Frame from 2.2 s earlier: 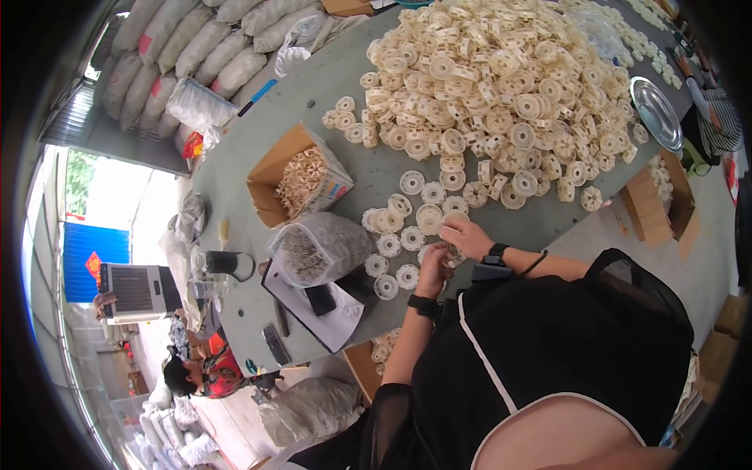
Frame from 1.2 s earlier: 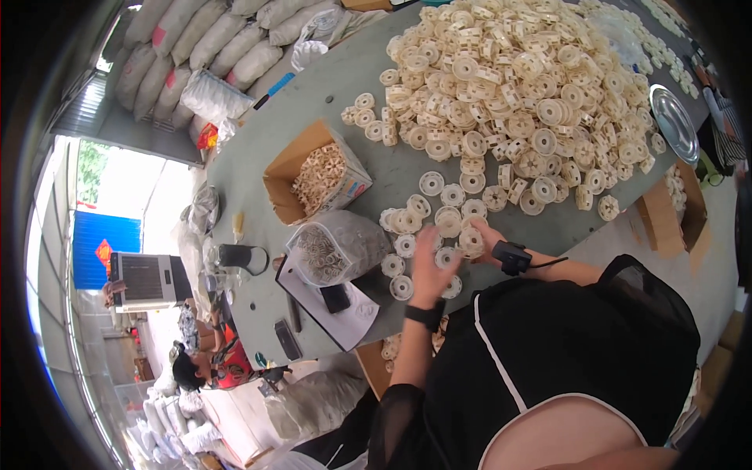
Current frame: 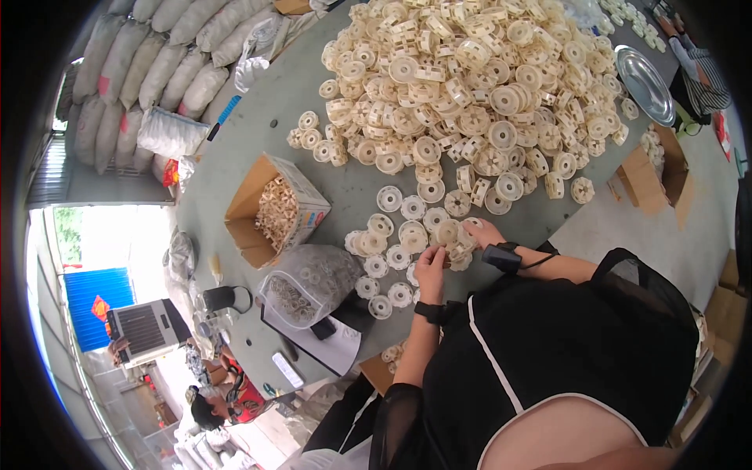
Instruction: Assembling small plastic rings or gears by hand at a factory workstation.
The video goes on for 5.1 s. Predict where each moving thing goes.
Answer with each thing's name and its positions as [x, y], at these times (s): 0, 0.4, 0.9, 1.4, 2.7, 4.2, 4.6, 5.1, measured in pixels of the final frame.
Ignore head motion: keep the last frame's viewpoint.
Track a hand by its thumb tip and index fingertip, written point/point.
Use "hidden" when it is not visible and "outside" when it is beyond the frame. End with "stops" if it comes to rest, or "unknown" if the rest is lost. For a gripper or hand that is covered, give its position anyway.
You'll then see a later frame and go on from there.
cream plastic wheel housing: [468, 234] [466, 233] [461, 230] [464, 230] hidden [420, 246] stops
star-shaped plastic insert: [447, 235] [447, 242] [441, 239] [356, 220] hidden hidden hidden hidden
cream plastic wheel housing: [457, 202] [457, 202] [457, 202] [457, 202] [457, 202] [452, 256] [453, 252] [480, 238]
left hand: [442, 250]/[443, 245] [461, 252]/[443, 240] [447, 247]/[444, 248] [352, 232]/[357, 234] [467, 233]/[456, 206] [446, 262]/[436, 255] [450, 262]/[436, 252] [477, 245]/[464, 240]
right hand: [464, 223]/[463, 222] [465, 226]/[457, 228] [462, 237]/[456, 234] [471, 226]/[469, 222] [483, 226]/[479, 228] [450, 234]/[440, 249] [448, 231]/[439, 245] [473, 218]/[464, 233]

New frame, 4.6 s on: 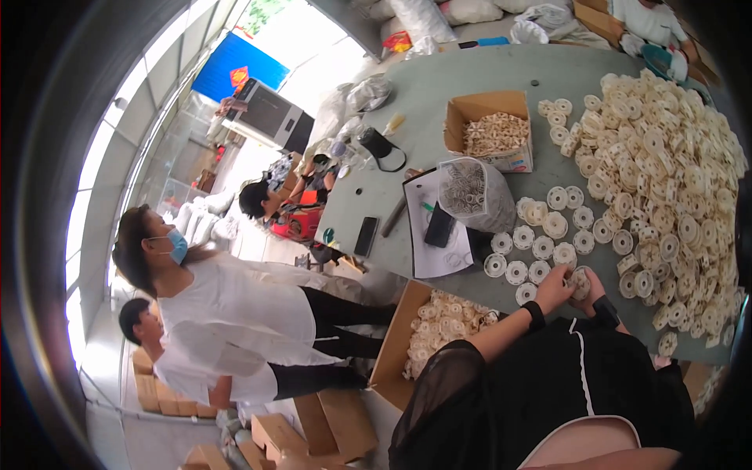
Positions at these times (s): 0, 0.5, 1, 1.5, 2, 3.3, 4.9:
cream plastic wheel housing: [578, 283] [600, 294] [613, 302] [629, 289] [621, 292] [629, 284] [630, 285]
left hand: [572, 286]/[571, 270] [597, 294]/[593, 282] [607, 304]/[611, 288] [628, 295]/[624, 282] [620, 289]/[621, 287] [538, 187]/[541, 194] [525, 193]/[528, 192]
right hand: [587, 268]/[571, 271] [606, 278]/[591, 282] [615, 283]/[601, 291] [635, 277]/[621, 283] [621, 281]/[620, 272] [639, 270]/[628, 275] [608, 292]/[595, 299]

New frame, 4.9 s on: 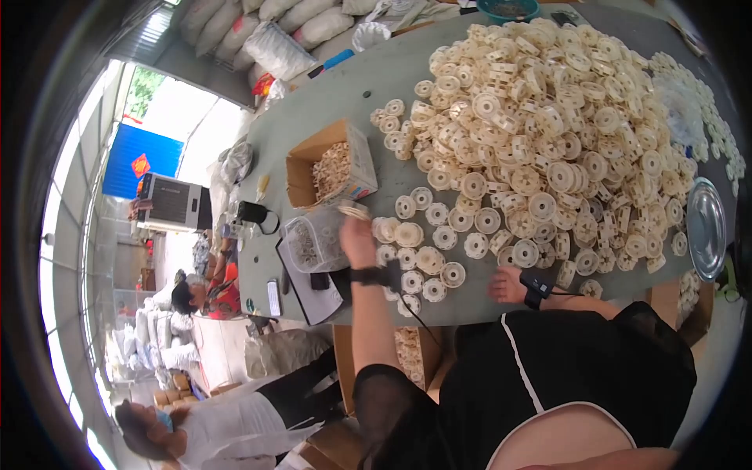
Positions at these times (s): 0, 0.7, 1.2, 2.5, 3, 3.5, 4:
cream plastic wheel housing: [461, 219] [475, 232] [504, 274] [505, 268] [497, 278] [505, 265] [504, 266]
left hand: [359, 223]/[362, 220] [483, 253]/[479, 241] [502, 282]/[496, 264] [503, 273]/[498, 260] [486, 271]/[500, 266] [455, 266]/[459, 267] [287, 250]/[289, 244]
right hand: [497, 268]/[488, 278] [521, 267]/[509, 274] [510, 251]/[495, 263] [511, 254]/[505, 263] [504, 271]/[502, 254] [511, 266]/[506, 251] [507, 261]/[502, 251]

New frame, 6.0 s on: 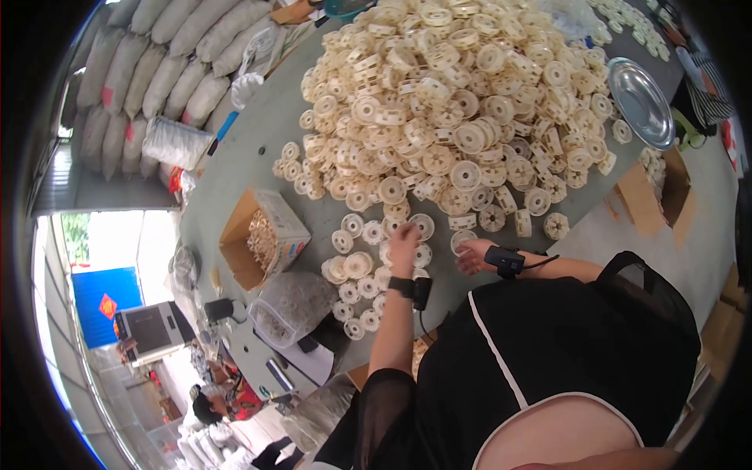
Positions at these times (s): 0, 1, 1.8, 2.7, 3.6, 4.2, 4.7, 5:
cream plastic wheel housing: [466, 247] [468, 258] [472, 260] [473, 258] [466, 249] [464, 253] [430, 267] [412, 264]
star-shaped plastic insert: hidden hidden hidden hidden [453, 267] [450, 269] [409, 300] [330, 311]
left hand: [415, 227]/[410, 222] [462, 258]/[454, 251] [469, 264]/[456, 259] [470, 262]/[459, 257] [445, 270]/[446, 257] [438, 272]/[442, 266] [402, 298]/[400, 297] [328, 324]/[331, 322]
right hand: [462, 241]/[458, 250] [466, 237]/[457, 248] [467, 245]/[462, 257] [466, 237]/[461, 251] [464, 234]/[451, 242] [461, 234]/[453, 249] [428, 248]/[422, 263] [426, 265]/[427, 277]

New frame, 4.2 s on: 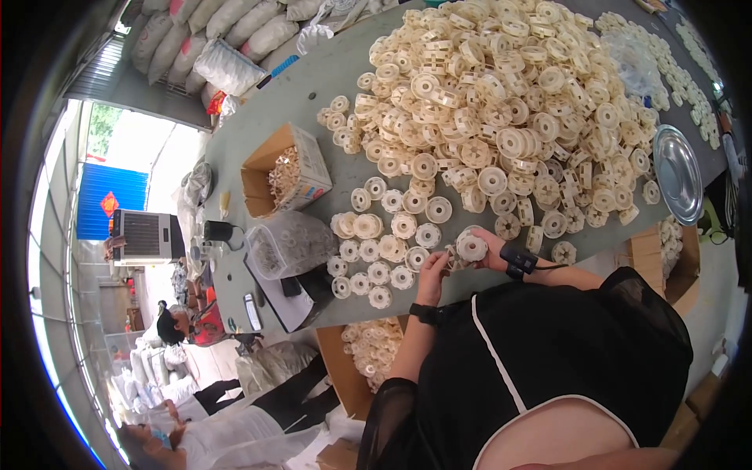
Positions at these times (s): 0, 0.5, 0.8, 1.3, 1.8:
cream plastic wheel housing: [471, 247] [434, 250] [418, 244] stops
star-shaped plastic insert: [452, 258] [404, 276] [326, 260] [314, 211] hidden
left hand: [441, 257]/[446, 253] [398, 272]/[396, 271] [320, 271]/[323, 270] [297, 221]/[302, 220] [256, 227]/[260, 221]
right hand: [474, 228]/[462, 240] [439, 232]/[427, 245] [431, 249]/[427, 261] [435, 243]/[427, 255] [445, 236]/[435, 245]

